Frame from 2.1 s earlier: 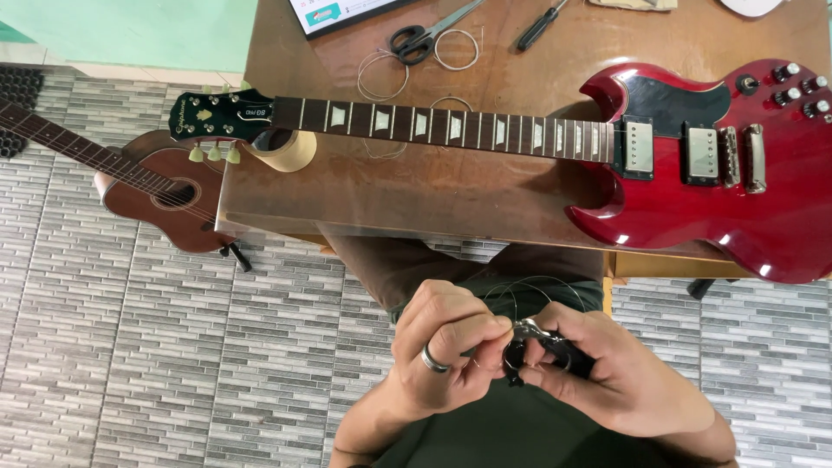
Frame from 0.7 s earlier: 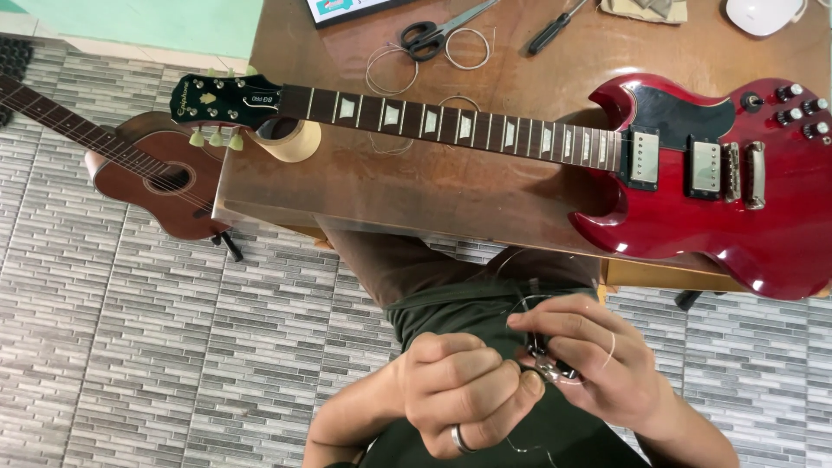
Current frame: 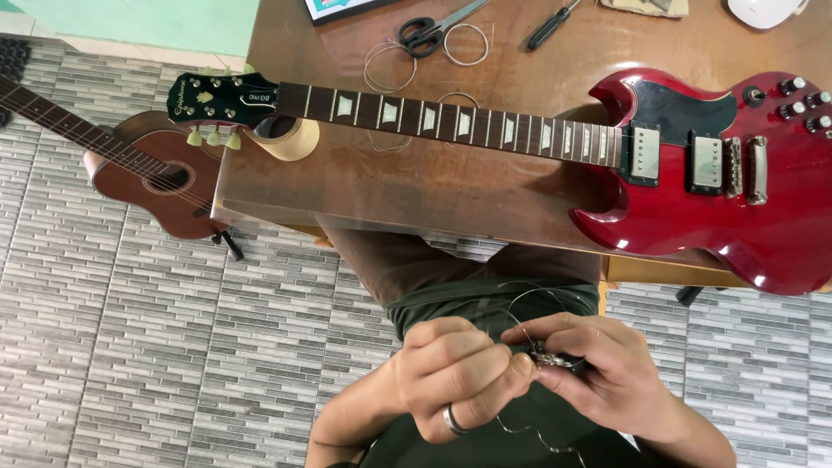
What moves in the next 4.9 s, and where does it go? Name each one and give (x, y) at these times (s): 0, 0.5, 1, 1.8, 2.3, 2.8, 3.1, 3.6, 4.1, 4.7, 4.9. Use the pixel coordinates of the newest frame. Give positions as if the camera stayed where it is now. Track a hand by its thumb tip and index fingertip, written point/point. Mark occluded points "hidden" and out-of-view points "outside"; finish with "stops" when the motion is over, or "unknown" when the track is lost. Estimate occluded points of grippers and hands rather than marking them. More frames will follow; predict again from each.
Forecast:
black string winder and cutter: (553, 358) (551, 352) (586, 311) (537, 413) (521, 354) (526, 344) (543, 349) (535, 354) (528, 356) (532, 350) (533, 346)
curly metal guitar string: (526, 312) (521, 306) (443, 241) (459, 271) (491, 291) (497, 279) (530, 300) (530, 301) (517, 295) (513, 292) (516, 284)
left hand: (523, 368)/(517, 369) (518, 359)/(509, 355) (427, 264)/(421, 272) (429, 293)/(420, 294) (458, 297)/(451, 298) (481, 303)/(478, 302) (517, 352)/(505, 346) (510, 356)/(508, 365) (506, 372)/(510, 375) (509, 364)/(508, 355) (508, 358)/(505, 349)
right hand: (531, 376)/(551, 358) (526, 370)/(540, 356) (603, 318)/(599, 315) (531, 436)/(523, 420) (508, 354)/(483, 362) (510, 357)/(515, 367) (523, 364)/(500, 351) (523, 371)/(493, 332) (529, 378)/(496, 331) (534, 367)/(506, 320) (538, 369)/(512, 313)

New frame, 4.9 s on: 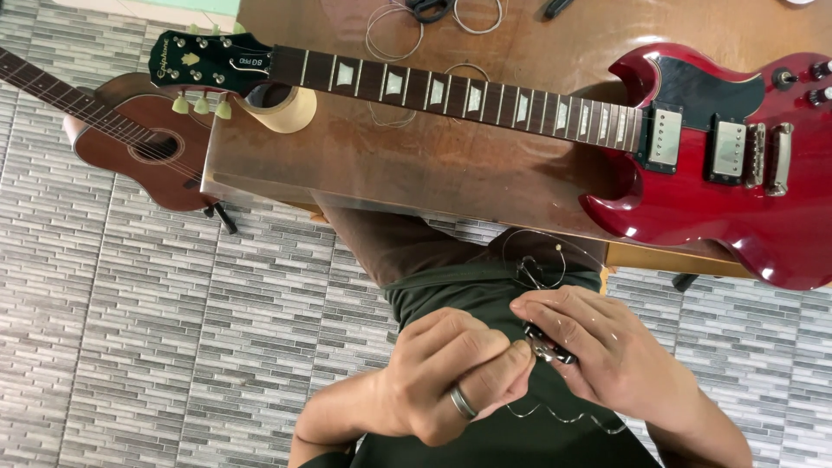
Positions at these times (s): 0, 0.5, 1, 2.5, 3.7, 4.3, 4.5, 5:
black string winder and cutter: (545, 341) (548, 340) (554, 343) (567, 349) (547, 356) (609, 397) (596, 401) (562, 398)
curly metal guitar string: (536, 279) (541, 286) (541, 312) (521, 306) (550, 306) (525, 311) (525, 312) (528, 318)
left hand: (524, 359)/(521, 349) (535, 357)/(521, 358) (542, 367)/(528, 366) (509, 355)/(500, 349) (533, 372)/(533, 364) (510, 335)/(509, 342) (518, 348)/(515, 349) (522, 344)/(516, 340)
right hand: (549, 365)/(523, 305) (540, 337)/(538, 301) (541, 323)/(542, 299) (561, 365)/(519, 340) (537, 374)/(499, 336) (541, 383)/(549, 370) (540, 355)/(548, 338) (525, 358)/(536, 341)

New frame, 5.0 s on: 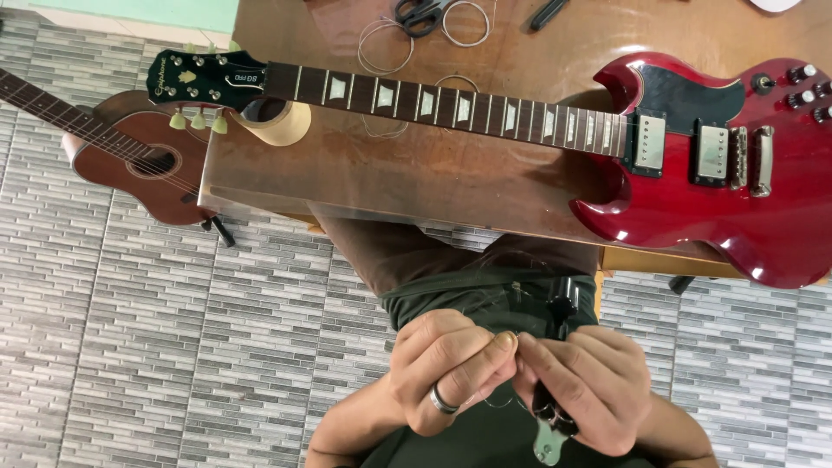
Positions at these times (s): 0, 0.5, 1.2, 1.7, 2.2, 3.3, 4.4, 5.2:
black string winder and cutter: (553, 396) (576, 332) (530, 346) (532, 331) (536, 337) (541, 339) (532, 371) (549, 352)
curly metal guitar string: (517, 319) (516, 394) (503, 353) (476, 303) (468, 291) (483, 281) (516, 290) (544, 306)
left hand: (512, 344)/(505, 340) (512, 356)/(512, 361) (511, 367)/(522, 367) (525, 359)/(514, 366) (517, 380)/(522, 385) (525, 381)/(523, 382) (497, 299)/(496, 302) (515, 331)/(521, 337)
right hand: (516, 358)/(526, 341) (547, 346)/(532, 339) (522, 365)/(492, 321) (530, 335)/(509, 288) (528, 350)/(512, 292) (558, 322)/(525, 297) (521, 385)/(492, 387) (532, 364)/(519, 379)

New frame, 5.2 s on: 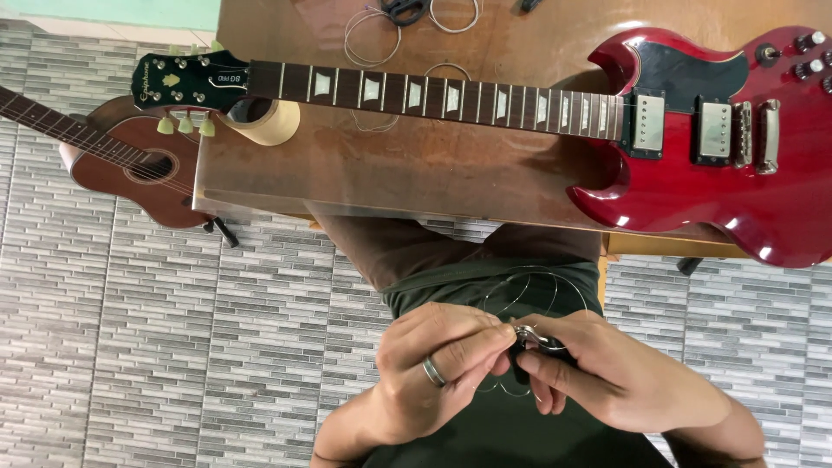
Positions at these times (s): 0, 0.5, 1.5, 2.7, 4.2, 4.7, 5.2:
curly metal guitar string: (530, 299) (532, 307) (533, 313) (505, 314) (509, 359) (520, 372) (537, 391)
left hand: (503, 326)/(506, 333) (500, 332)/(509, 331) (517, 355)/(505, 347) (522, 376)/(503, 370) (523, 367)/(509, 366) (519, 355)/(513, 363) (517, 345)/(516, 357)
right hand: (521, 359)/(511, 374) (528, 356)/(522, 376) (530, 352)/(521, 313) (536, 340)/(531, 297) (536, 335)/(523, 300) (543, 335)/(535, 291) (525, 371)/(496, 327)

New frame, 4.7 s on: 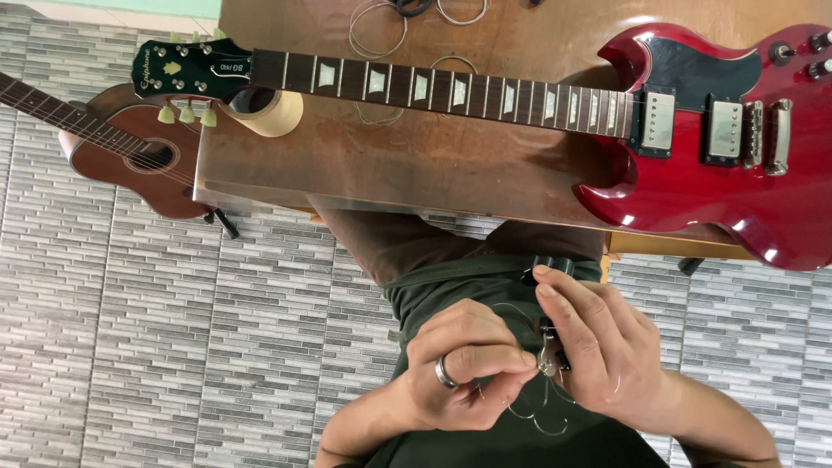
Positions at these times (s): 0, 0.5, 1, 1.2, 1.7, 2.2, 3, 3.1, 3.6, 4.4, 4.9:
black string winder and cutter: (551, 338) (550, 350) (586, 270) (706, 297) (563, 340) (510, 151) (526, 148) stops
curly metal guitar string: (530, 371) (548, 390) (508, 295) (502, 254) (526, 264) (414, 245) (504, 260) stops
left hand: (529, 354)/(523, 362) (527, 344)/(527, 355) (487, 295)/(471, 301) (476, 266)/(470, 279) (497, 278)/(496, 283) (393, 253)/(392, 252) (475, 267)/(482, 275) (479, 275)/(487, 273) (492, 280)/(491, 289) (494, 281)/(500, 284) (490, 288)/(493, 287)
right hand: (553, 334)/(546, 288) (533, 369)/(504, 324) (586, 280)/(557, 254) (673, 309)/(624, 295) (550, 334)/(528, 365) (491, 164)/(513, 152) (530, 277)/(532, 250) (506, 273)/(504, 255) (504, 277)/(507, 275) (510, 273)/(501, 280) (511, 281)/(504, 271)

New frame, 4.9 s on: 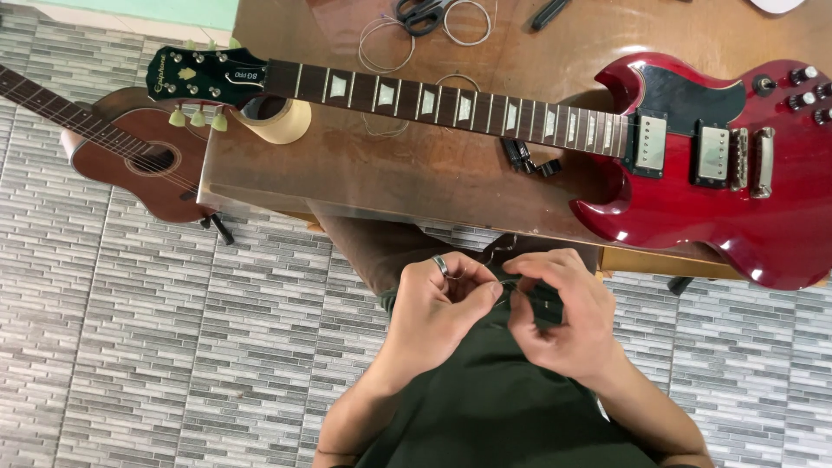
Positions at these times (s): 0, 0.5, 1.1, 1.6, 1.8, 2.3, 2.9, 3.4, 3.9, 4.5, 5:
curly metal guitar string: (504, 266) (511, 267) (518, 297) (524, 282) (539, 260) (544, 259) (531, 256) (529, 253) (534, 255) (535, 263) (536, 266)
left hand: (494, 291)/(496, 290) (501, 284)/(501, 288) (509, 316)/(502, 266) (514, 285)/(512, 288) (510, 286)/(505, 290) (517, 283)/(514, 276) (512, 282)/(512, 284) (513, 277)/(515, 281) (518, 286)/(518, 288) (518, 298)/(511, 307) (524, 302)/(512, 310)
right hand: (515, 284)/(510, 274) (523, 292)/(522, 268) (524, 289)/(529, 294) (526, 282)/(528, 286) (526, 279)/(522, 279) (525, 271)/(520, 269) (528, 273)/(525, 268) (533, 268)/(524, 268) (535, 275)/(529, 289) (531, 309)/(530, 297) (531, 304)/(540, 307)

